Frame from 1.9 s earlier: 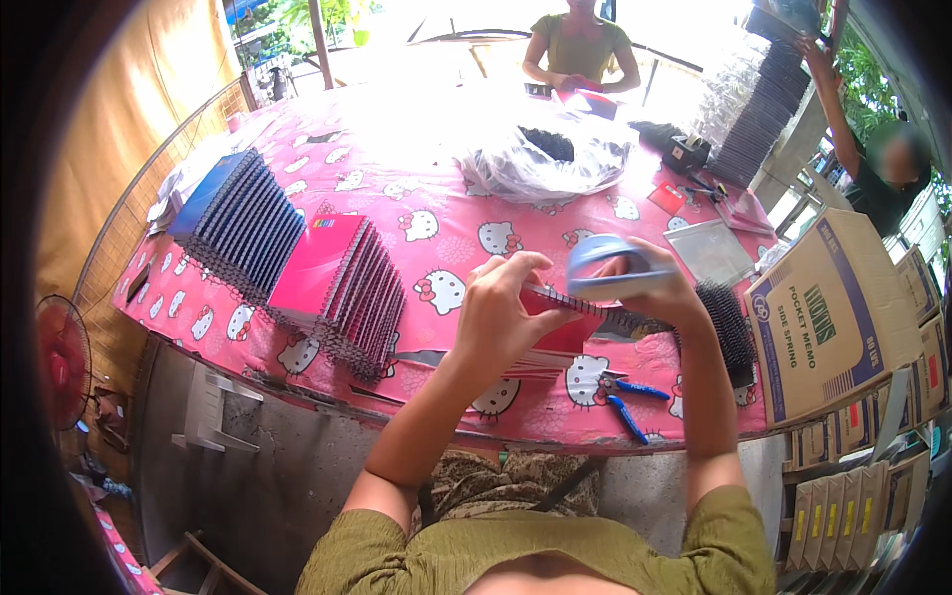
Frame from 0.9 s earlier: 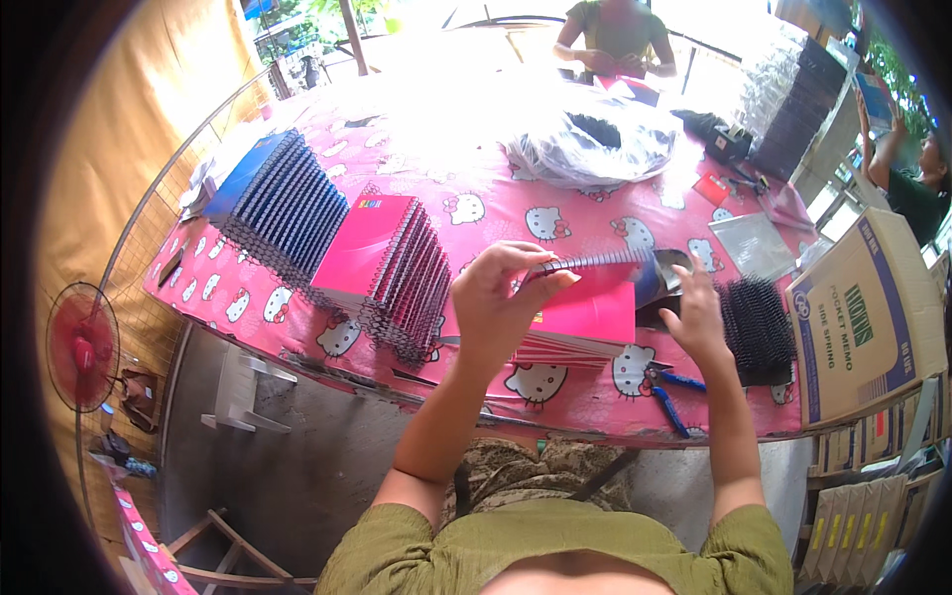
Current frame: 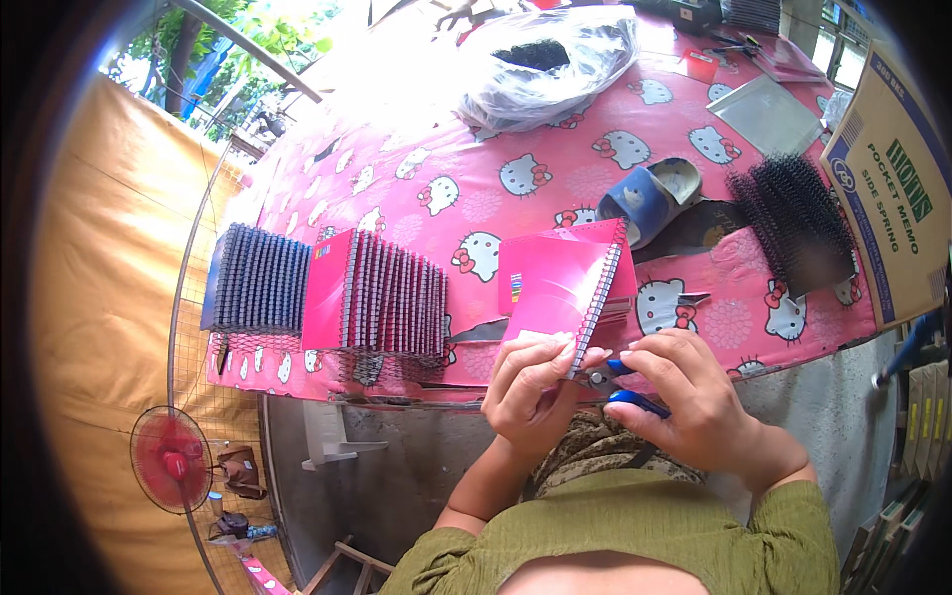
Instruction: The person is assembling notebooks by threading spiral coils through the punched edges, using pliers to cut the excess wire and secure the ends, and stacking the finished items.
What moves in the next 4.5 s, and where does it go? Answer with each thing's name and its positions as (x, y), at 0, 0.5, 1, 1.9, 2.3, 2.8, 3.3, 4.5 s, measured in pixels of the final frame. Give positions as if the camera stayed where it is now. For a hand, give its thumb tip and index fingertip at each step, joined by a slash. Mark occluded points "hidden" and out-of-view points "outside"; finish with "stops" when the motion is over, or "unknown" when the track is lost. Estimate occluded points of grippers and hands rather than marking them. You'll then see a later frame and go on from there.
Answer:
blue-handled pliers: (617, 385) (685, 314) (705, 328) stops
pink notebook: (565, 290) (360, 274) (359, 266) (329, 297) stops
pink notebook: (533, 256) (533, 256) (533, 256) (532, 251) (543, 266) (539, 271) (542, 272) (552, 276)
black spiral coil: (598, 302) (273, 278) (306, 277) (310, 291) stops
black spiral coil: hidden hidden hidden hidden hidden (757, 188) (668, 222) (645, 239)
left hand: (585, 357)/(572, 352) (307, 345)/(311, 363) (306, 311)/(304, 314) (599, 242)/(582, 216) (617, 245)/(603, 240) (619, 250)/(597, 228) (626, 245)/(604, 240) (618, 247)/(599, 236)
right hand: (616, 410)/(632, 360) (681, 330)/(688, 298) (679, 243)/(697, 202) (625, 244)/(641, 225) (774, 226)/(784, 215) (748, 195)/(750, 177) (679, 235)/(668, 215) (640, 241)/(641, 226)

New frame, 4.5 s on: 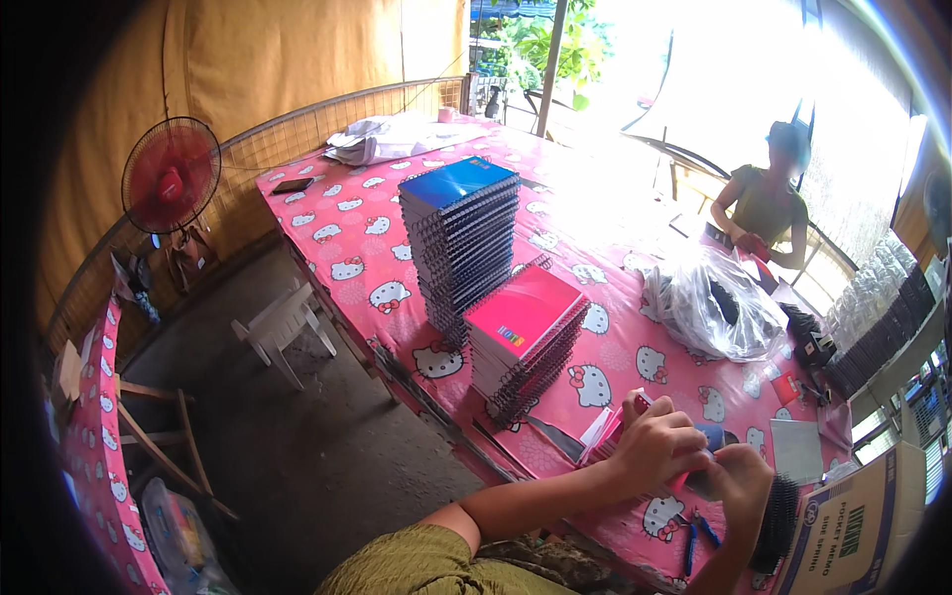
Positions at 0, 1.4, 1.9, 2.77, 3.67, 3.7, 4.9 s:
blue slide sandal: (716, 439) (716, 439) (709, 439) (716, 416) (708, 430) stops
blue-handled pliers: (696, 535) (696, 535) (696, 535) (696, 535) (696, 535) (696, 535) (674, 535)
black spiral coil: (714, 466) (706, 467) (699, 455) (701, 451) (685, 423) (684, 423) (672, 467)
left hand: (705, 459)/(699, 446) (686, 459)/(690, 448) (687, 462)/(687, 431) (687, 448)/(698, 396) (648, 410)/(653, 382) (646, 410)/(651, 382) (650, 491)/(654, 473)
right hand: (711, 465)/(718, 458) (720, 460)/(726, 456) (708, 466)/(717, 444) (723, 419)/(735, 410) (742, 439)/(762, 418) (747, 434)/(764, 415) (662, 544)/(684, 525)

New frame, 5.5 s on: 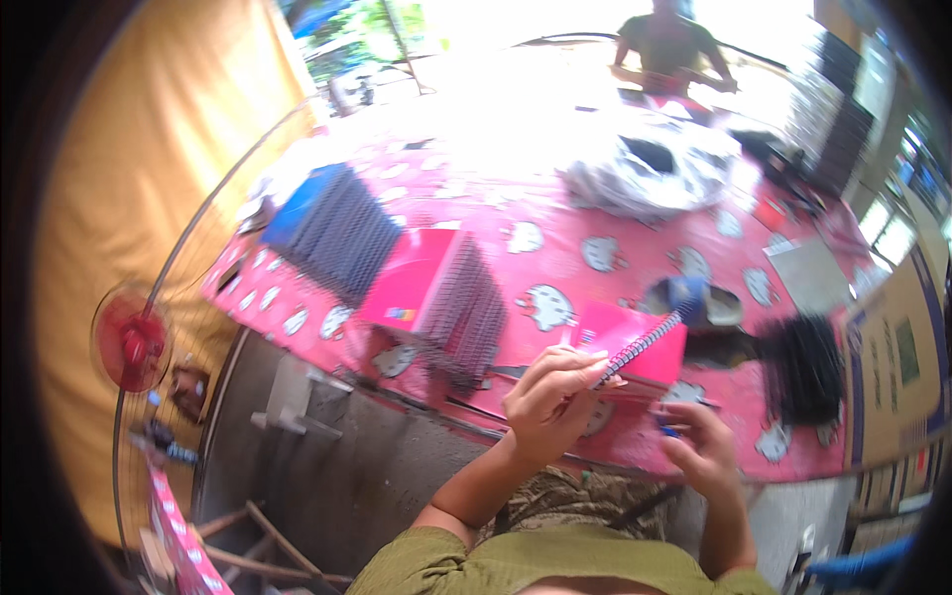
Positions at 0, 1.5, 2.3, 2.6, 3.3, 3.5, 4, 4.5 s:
blue-handled pliers: (668, 425) hidden (722, 426) stops
pink notebook: (628, 351) (435, 279) (416, 269) stops
pink notebook: (625, 335) hidden (650, 339) (629, 345) (606, 364) (609, 365) (606, 368) (595, 370)
black spiral coil: (637, 348) (405, 241) (398, 252) stops
left hand: (595, 382)/(598, 375) (387, 265)/(390, 265) (591, 347)/(553, 296) (602, 328)/(569, 282) (625, 333)/(640, 295) (628, 334)/(641, 299) (672, 324)/(675, 327) (676, 326)/(676, 325)
right hand: (666, 434)/(666, 413) (488, 175)/(490, 189) (708, 324)/(723, 310) (697, 313)/(709, 299) (668, 342)/(686, 324) (667, 346)/(686, 328) (784, 340)/(798, 335) (787, 330)/(795, 327)

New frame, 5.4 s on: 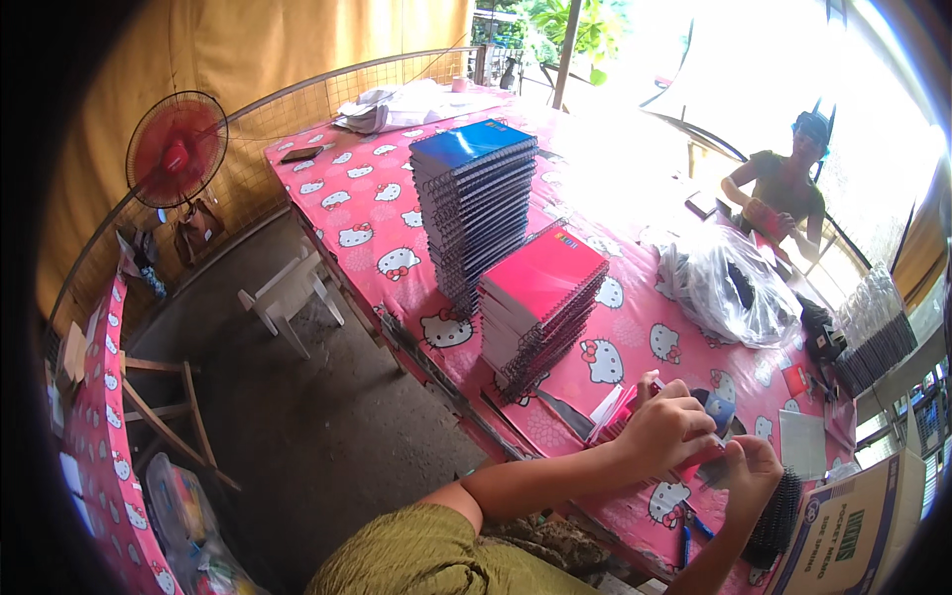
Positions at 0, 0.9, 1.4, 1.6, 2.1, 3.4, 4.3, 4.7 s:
blue slide sandal: (718, 412) (718, 412) (718, 412) (718, 412) (757, 405) (704, 405) stops
blue-handled pliers: (690, 527) (690, 527) (690, 527) (690, 527) (690, 527) (690, 527) (693, 534) (681, 508)
black spiral coil: (729, 446) (723, 451) (722, 442) (721, 449) (723, 454) (694, 413) (694, 449) (692, 460)
left hand: (710, 441)/(707, 432) (707, 445)/(705, 433) (688, 436)/(697, 415) (686, 440)/(694, 418) (686, 439)/(687, 415) (653, 392)/(656, 370) (677, 477)/(694, 467) (671, 479)/(679, 465)
right hand: (736, 440)/(742, 437) (719, 463)/(727, 452) (716, 445)/(727, 439) (719, 441)/(727, 427) (749, 432)/(761, 420) (712, 431)/(726, 413) (683, 538)/(706, 519) (679, 515)/(695, 496)

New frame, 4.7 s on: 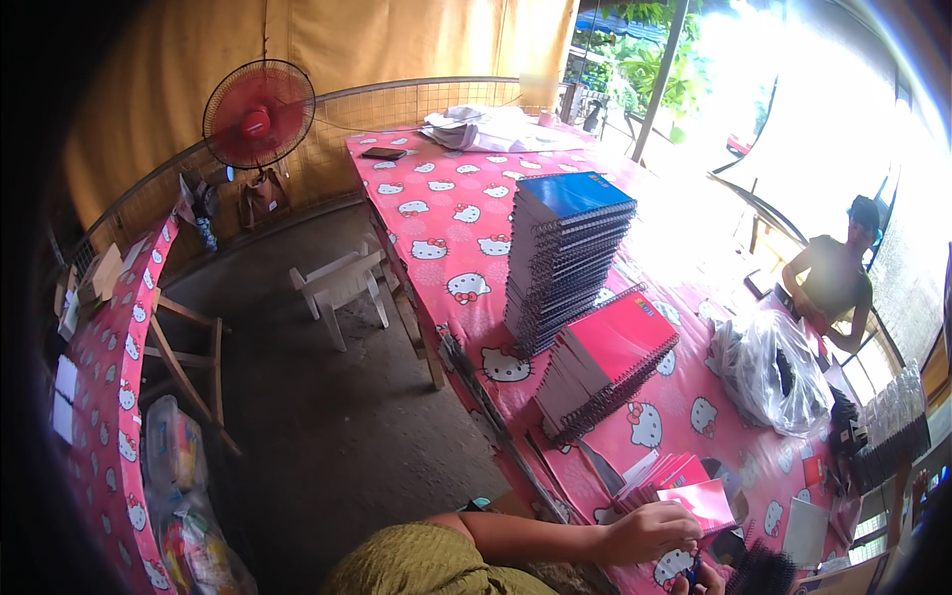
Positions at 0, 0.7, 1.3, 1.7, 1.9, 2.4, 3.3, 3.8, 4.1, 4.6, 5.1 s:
blue-handled pliers: (695, 573) (687, 577) (687, 594) (685, 593) outside (687, 593) (698, 594) stops
pink notebook: (698, 507) (695, 509) (736, 383) (640, 331) (629, 331) stops
pink notebook: (681, 476) (681, 476) (681, 476) (681, 476) (681, 476) (681, 476) (712, 513) (711, 506) (716, 513) (726, 511) (725, 509)
black spiral coil: (710, 531) (709, 534) (671, 406) (624, 297) (621, 294) (610, 297) stops
black spiral coil: hidden hidden hidden hidden hidden hidden hidden hidden hidden (757, 563) (734, 535)
left hand: (686, 546)/(698, 534) (683, 551)/(691, 541) (674, 412)/(660, 394) (583, 296)/(577, 298) (568, 293)/(560, 288) (557, 283)/(575, 290) (658, 487)/(670, 438) (683, 491)/(723, 464) (715, 516)/(723, 507) (721, 514)/(726, 506) (725, 530)/(726, 512)
right hand: (683, 580)/(702, 565) (676, 581)/(695, 568) outside/(692, 592) outside/(690, 594) outside/(695, 588) outside/(693, 588) (709, 528)/(732, 521) (702, 517)/(720, 522) (712, 535)/(737, 522) (751, 562)/(757, 555) (733, 541)/(742, 531)

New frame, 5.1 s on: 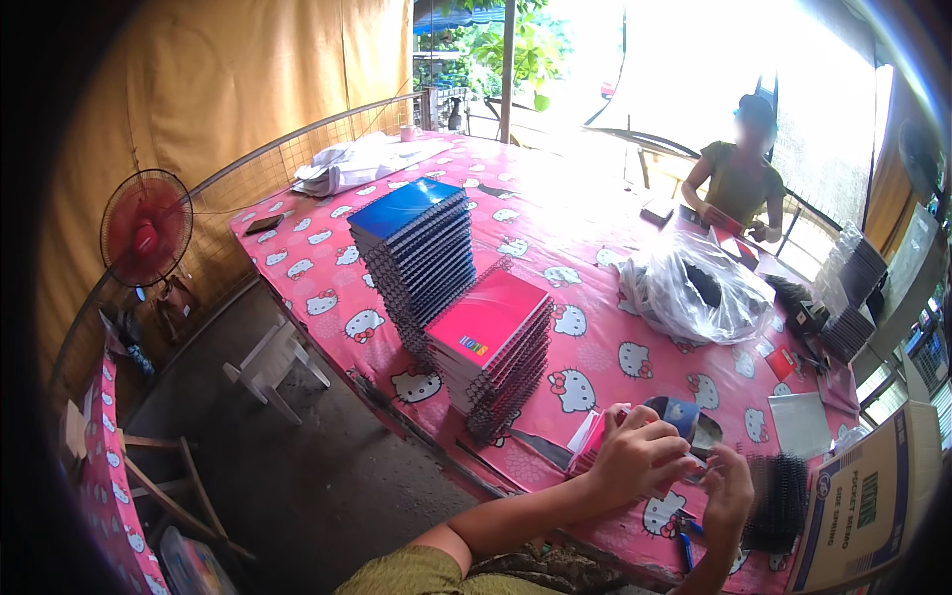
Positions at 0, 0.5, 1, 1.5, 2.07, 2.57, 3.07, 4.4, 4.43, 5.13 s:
blue slide sandal: (684, 422) (684, 422) (684, 422) (684, 422) (684, 422) (691, 415) (754, 419) (696, 430) stops
blue-handled pliers: (687, 535) (687, 535) (687, 535) (687, 535) (687, 535) (687, 535) (687, 535) (687, 535) (687, 535) (665, 522)
pink notebook: (660, 454) (660, 454) (665, 453) (669, 449) (672, 446) (674, 450) (670, 449) (658, 453) (656, 448) (640, 447)
black spiral coil: (707, 464) (705, 460) (707, 457) (706, 452) (706, 449) (702, 456) (707, 461) (681, 442) (678, 434) (663, 466)
left hand: (690, 465)/(683, 448) (690, 464)/(686, 447) (692, 457)/(693, 443) (689, 456)/(697, 441) (684, 456)/(698, 441) (687, 456)/(688, 430) (681, 460)/(678, 436) (639, 423)/(640, 401) (639, 422)/(638, 400) (644, 496)/(640, 486)
right hand: (709, 470)/(714, 458) (711, 458)/(711, 451) (706, 464)/(713, 452) (710, 455)/(717, 450) (712, 453)/(711, 456) (699, 453)/(706, 436) (749, 431)/(739, 428) (709, 470)/(728, 441) (706, 480)/(731, 449) (653, 539)/(676, 511)

